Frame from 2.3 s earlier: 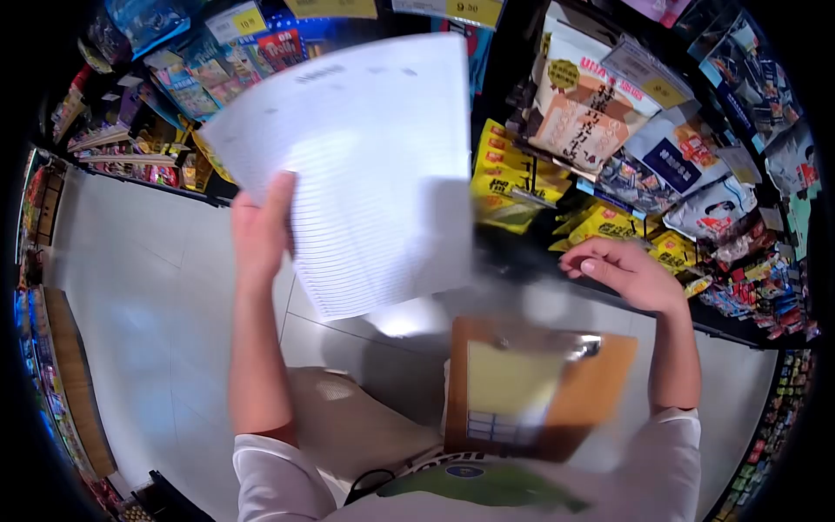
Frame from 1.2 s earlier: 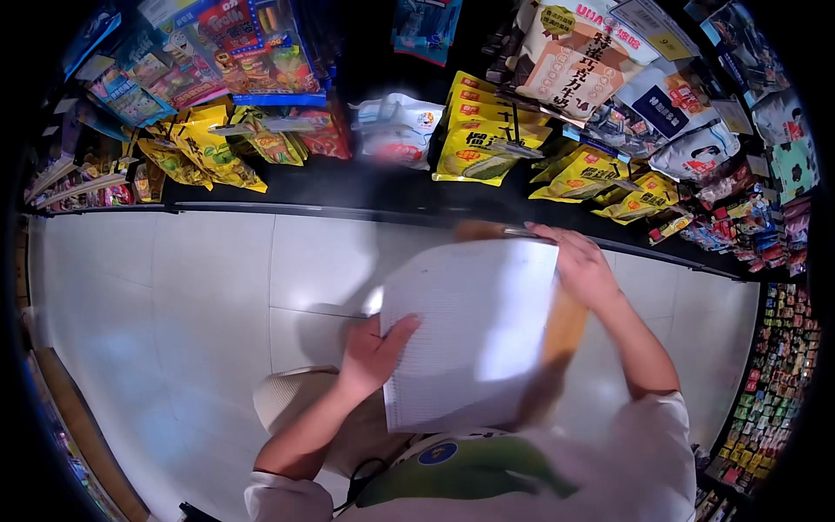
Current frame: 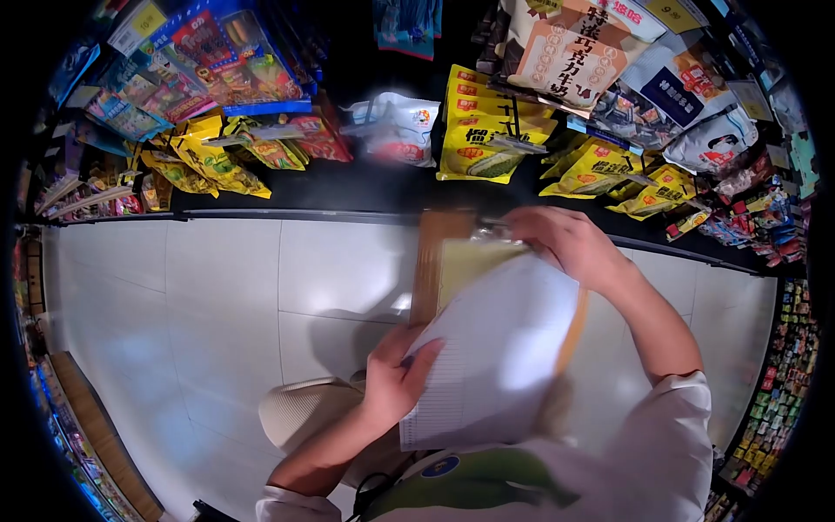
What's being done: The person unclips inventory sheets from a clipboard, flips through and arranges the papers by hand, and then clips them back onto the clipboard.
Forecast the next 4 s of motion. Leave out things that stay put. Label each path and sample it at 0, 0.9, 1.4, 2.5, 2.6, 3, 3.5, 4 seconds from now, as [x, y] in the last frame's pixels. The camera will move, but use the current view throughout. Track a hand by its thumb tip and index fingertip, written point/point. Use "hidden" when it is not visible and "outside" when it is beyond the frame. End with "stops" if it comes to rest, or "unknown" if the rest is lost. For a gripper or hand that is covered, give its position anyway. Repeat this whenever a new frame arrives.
white printed inventory sheets: [485, 355] [486, 348] [487, 365] [350, 352] [355, 343] [316, 277] [347, 279] [330, 253]
wooden clipboard with metal clip: [470, 281] [450, 280] [479, 310] [493, 332] [495, 330] [493, 323] [490, 322] [449, 329]
yellow sheet of blue-bordered labels: [467, 268] [447, 279] [466, 298] [474, 320] [477, 319] [475, 316] [478, 312] [436, 321]
left hand: [437, 345]/[432, 333] [436, 346]/[437, 322] [427, 360]/[438, 335] [276, 338]/[279, 313] [287, 326]/[293, 305] [251, 272]/[234, 248] [319, 274]/[285, 207] [343, 278]/[344, 237]
right hand: [529, 240]/[515, 230] [512, 245]/[500, 230] [509, 248]/[492, 239] [523, 254]/[486, 258] [527, 251]/[491, 252] [524, 241]/[500, 230] [524, 234]/[510, 230] [470, 231]/[452, 223]

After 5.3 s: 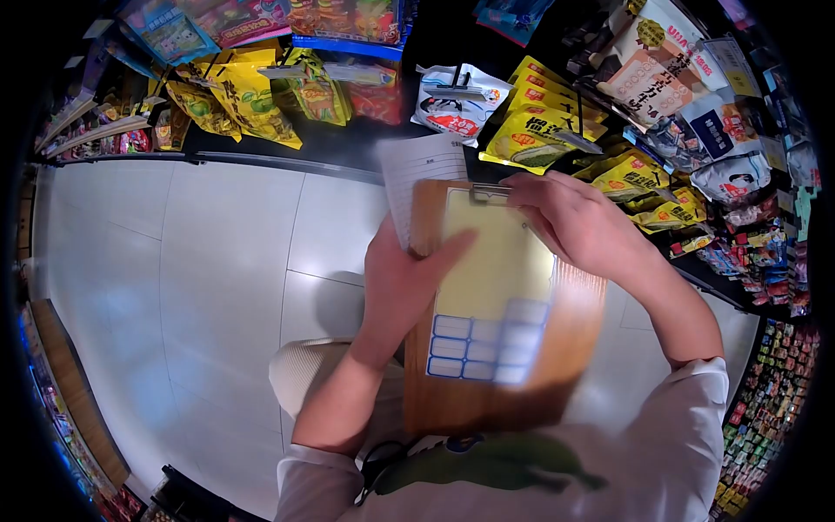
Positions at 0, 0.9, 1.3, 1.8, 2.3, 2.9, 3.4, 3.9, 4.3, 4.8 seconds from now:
white printed inventory sheets: [411, 176] [401, 166] [396, 167] [437, 186] [443, 184] [368, 180] [374, 128] [544, 134] [551, 180] [525, 161]
wooden clipboard with metal clip: [502, 307] [481, 296] [492, 285] [533, 293] [546, 297] [562, 287] [629, 277] [671, 316] stops
yellow sheet of blue-bordered labels: [491, 287] [483, 283] [490, 273] [517, 286] [524, 287] [531, 283] [595, 285] hidden hidden hidden
left hand: [468, 240]/[445, 207] [426, 209]/[429, 201] [433, 219]/[433, 206] [465, 231]/[462, 220] [451, 222]/[459, 219] [302, 192]/[319, 195] [324, 171]/[331, 151] [499, 175]/[481, 174] [515, 179]/[502, 167] [488, 154]/[483, 148]
right hand: [533, 221]/[518, 199] [519, 217]/[503, 186] [536, 228]/[554, 149] [549, 259]/[588, 195] [562, 249]/[595, 196] [558, 241]/[573, 200] [653, 260]/[626, 241] [546, 189]/[546, 128] [567, 186]/[565, 178] [550, 172]/[549, 163]

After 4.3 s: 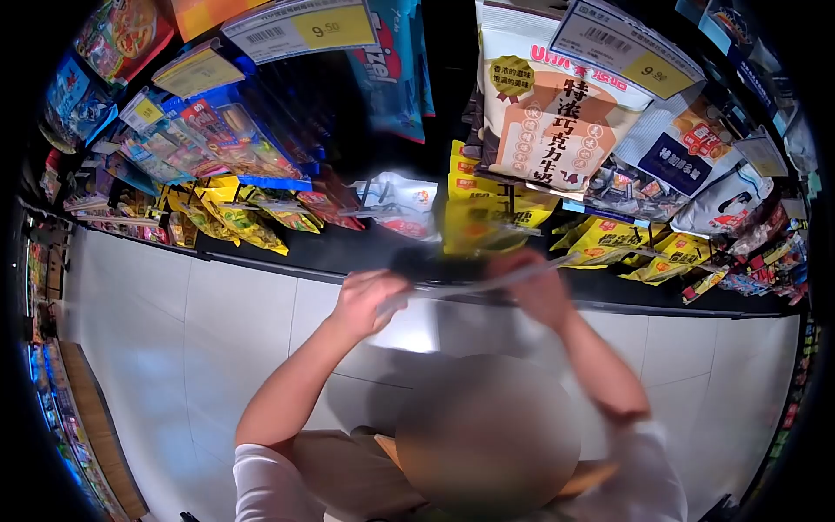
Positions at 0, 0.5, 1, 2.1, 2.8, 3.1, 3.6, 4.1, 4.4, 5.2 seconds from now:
white printed inventory sheets: [467, 286] [472, 254] [476, 254] [470, 254] [403, 222] [243, 302] [358, 344] [473, 497] outside outside
wooden clipboard with metal clip: [489, 472] [489, 472] [489, 472] [489, 472] [489, 472] [489, 472] [496, 420] [503, 513] outside outside
yellow sheet of blue-bordered labels: hidden hidden hidden hidden hidden [469, 448] [503, 402] hidden hidden [569, 486]
left hand: [408, 301]/[403, 287] [428, 257]/[425, 250] [437, 255]/[434, 244] [441, 260]/[435, 245] [335, 247]/[336, 244] [189, 317]/[197, 300] [291, 355]/[301, 327] [448, 470]/[457, 453] [446, 503]/[455, 476] [448, 498]/[441, 484]
right hand: [499, 283]/[497, 275] [502, 260]/[503, 250] [506, 259]/[509, 248] [505, 262]/[508, 250] [565, 304]/[554, 279] [519, 450]/[529, 385] [545, 364]/[568, 329] [592, 418]/[612, 397] [580, 484]/[606, 459] [573, 508]/[595, 487]

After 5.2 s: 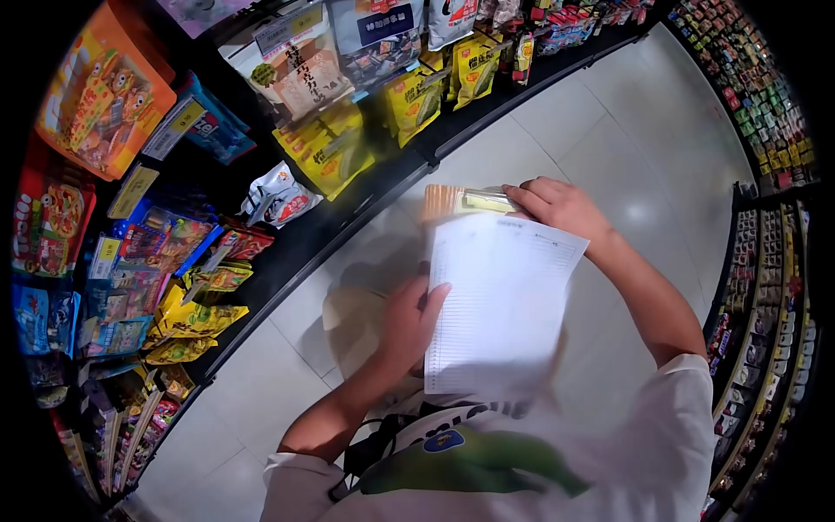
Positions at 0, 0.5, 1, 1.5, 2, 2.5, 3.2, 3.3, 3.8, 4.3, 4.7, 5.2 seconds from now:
white printed inventory sheets: [496, 305] [494, 307] [493, 309] [487, 298] [490, 297] [495, 298] [337, 322] [344, 354] [372, 332] [378, 326] [381, 331] [390, 346]
wooden clipboard with metal clip: [493, 290] [496, 293] [495, 294] [488, 294] [494, 294] [486, 285] [490, 302] [489, 302] [484, 298] [475, 292] stops
yellow sheet of blue-bordered labels: [488, 204] [482, 204] [481, 206] [475, 204] [470, 201] [464, 199] [476, 269] [474, 267] [481, 267] [479, 266] stops
left hand: [446, 289]/[437, 291] [443, 291]/[424, 269] [443, 290]/[420, 264] [434, 280]/[405, 250] [437, 274]/[406, 243] [440, 288]/[429, 277] [282, 265]/[287, 268] [317, 282]/[332, 278] [460, 313]/[484, 265] [460, 314]/[479, 258] [458, 314]/[477, 258] [445, 313]/[463, 260]
right hand: [518, 216]/[513, 193] [515, 203]/[505, 196] [504, 187]/[494, 185] [492, 192]/[483, 190] [498, 191]/[487, 189] [497, 187]/[484, 185] [493, 194]/[482, 188] [494, 195]/[482, 189] [491, 200]/[477, 193] [486, 201]/[470, 191] stops

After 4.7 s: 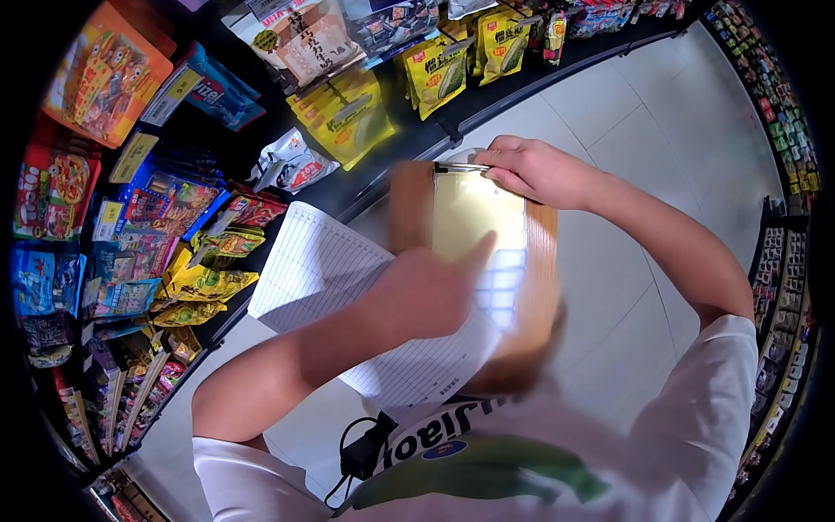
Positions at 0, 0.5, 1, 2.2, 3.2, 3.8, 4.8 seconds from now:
white printed inventory sheets: [369, 307] [374, 324] [265, 314] [361, 262] [261, 197] [514, 156] [513, 160]
yellow sheet of blue-bordered labels: [481, 248] [478, 248] [474, 246] [494, 248] [497, 253] [490, 264] [487, 260]
left hand: [455, 296]/[483, 236] [438, 293]/[464, 237] [220, 217]/[249, 212] [312, 304]/[316, 280] [223, 239]/[243, 184] [479, 212]/[447, 172] [487, 203]/[449, 182]
right hand: [494, 175]/[482, 165] [491, 173]/[479, 163] [491, 173]/[477, 162] [510, 174]/[496, 158] [500, 192]/[488, 173] [520, 209]/[538, 162] [490, 300]/[477, 256]

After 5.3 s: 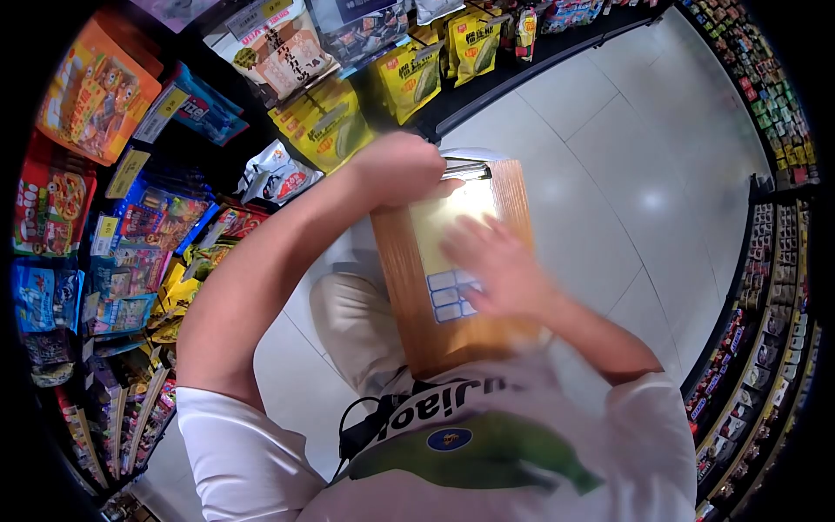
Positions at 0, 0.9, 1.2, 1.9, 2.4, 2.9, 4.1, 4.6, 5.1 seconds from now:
white printed inventory sheets: [472, 154] [472, 153] [470, 149] [442, 150] [347, 253] [264, 123] [281, 225] [296, 227] [306, 248]
wooden clipboard with metal clip: [455, 266] [458, 266] [458, 262] [451, 269] [452, 265] [451, 256] [454, 238] stops
yellow sheet of blue-bordered labels: [458, 248] [457, 246] [455, 243] [445, 248] [448, 243] [449, 236] [456, 223] stops
left hand: [456, 185]/[413, 179] [460, 192]/[419, 182] [458, 186]/[417, 177] [444, 188]/[403, 182] [441, 171]/[399, 180] [219, 181]/[228, 131] [258, 233]/[259, 227] [274, 239]/[272, 232] [280, 246]/[283, 239]
right hand: [464, 290]/[449, 245] [464, 285]/[446, 241] [487, 248]/[470, 209] [466, 180]/[462, 161] [467, 168]/[465, 159] [468, 157]/[467, 156] [474, 147]/[471, 146] stops

